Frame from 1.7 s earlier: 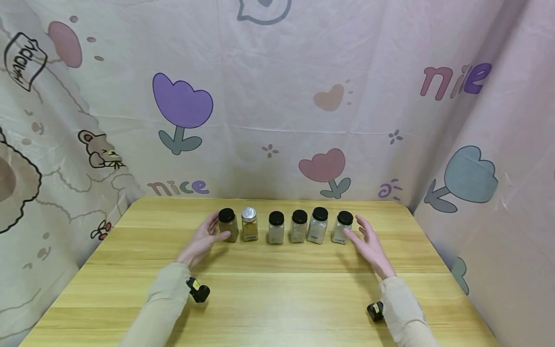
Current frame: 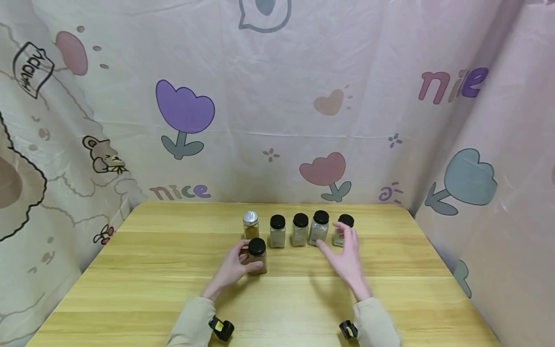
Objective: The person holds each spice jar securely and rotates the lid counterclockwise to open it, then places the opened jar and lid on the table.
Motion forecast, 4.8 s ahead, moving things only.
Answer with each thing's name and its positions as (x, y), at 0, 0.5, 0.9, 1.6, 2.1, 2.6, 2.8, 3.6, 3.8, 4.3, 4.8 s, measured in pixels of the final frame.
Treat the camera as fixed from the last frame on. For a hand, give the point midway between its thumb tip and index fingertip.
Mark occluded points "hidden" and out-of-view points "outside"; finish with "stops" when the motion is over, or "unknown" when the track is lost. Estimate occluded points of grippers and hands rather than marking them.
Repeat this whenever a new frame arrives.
glass jar of brown spice: (258, 260) (275, 268) (280, 272) stops
black lid with white liner: (257, 246) (275, 252) (280, 256) stops
left hand: (253, 257) (271, 264) (278, 268) stops
right hand: (321, 235) (279, 252) (269, 257) stops

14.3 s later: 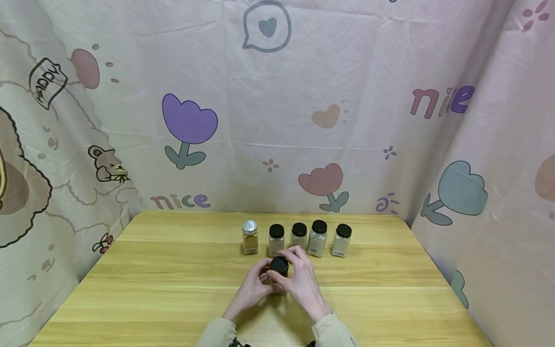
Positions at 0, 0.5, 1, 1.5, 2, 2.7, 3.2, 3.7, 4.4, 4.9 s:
glass jar of brown spice: (277, 281) (278, 282) (278, 281) (278, 281) (277, 281) (277, 280) (268, 277) (251, 272) (231, 260) (227, 253)
black lid with white liner: (279, 265) (279, 265) (279, 265) (279, 265) (279, 265) (279, 262) (278, 258) (277, 258) (270, 260) (258, 269)
left hand: (275, 279) (271, 280) (275, 279) (275, 279) (275, 279) (276, 279) (267, 276) (248, 271) (227, 258) (220, 249)
right hand: (267, 267) (265, 267) (268, 268) (269, 268) (268, 267) (269, 263) (267, 257) (269, 253) (257, 261) (246, 274)

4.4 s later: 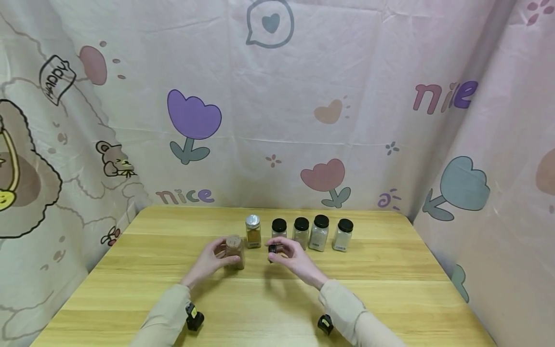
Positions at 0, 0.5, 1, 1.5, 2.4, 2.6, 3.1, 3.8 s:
glass jar of brown spice: (235, 253) (230, 246) (227, 239) (226, 234) stops
black lid with white liner: (272, 253) (261, 261) (246, 266) (236, 266) (228, 260) (227, 259) stops
left hand: (231, 251) (224, 243) (220, 237) (217, 231) (200, 237) (198, 238) (197, 240) (190, 246)
right hand: (260, 253) (249, 266) (237, 268) (225, 268) (218, 263) (217, 262) (215, 261) (220, 259)

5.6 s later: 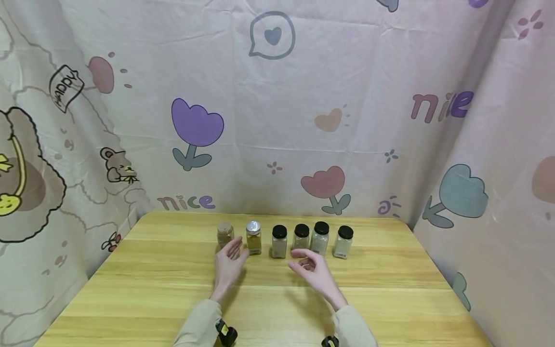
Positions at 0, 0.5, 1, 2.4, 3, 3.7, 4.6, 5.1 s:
silver-lidded jar of yellow spice: (253, 238) (253, 238) (253, 238) (257, 250) (272, 264) (281, 271) stops
left hand: (236, 246) (242, 242) (245, 237) (251, 250) (267, 265) (277, 272) stops
right hand: (285, 262) (287, 263) (288, 261) (288, 262) (288, 262) (277, 265) (272, 265) (273, 266)

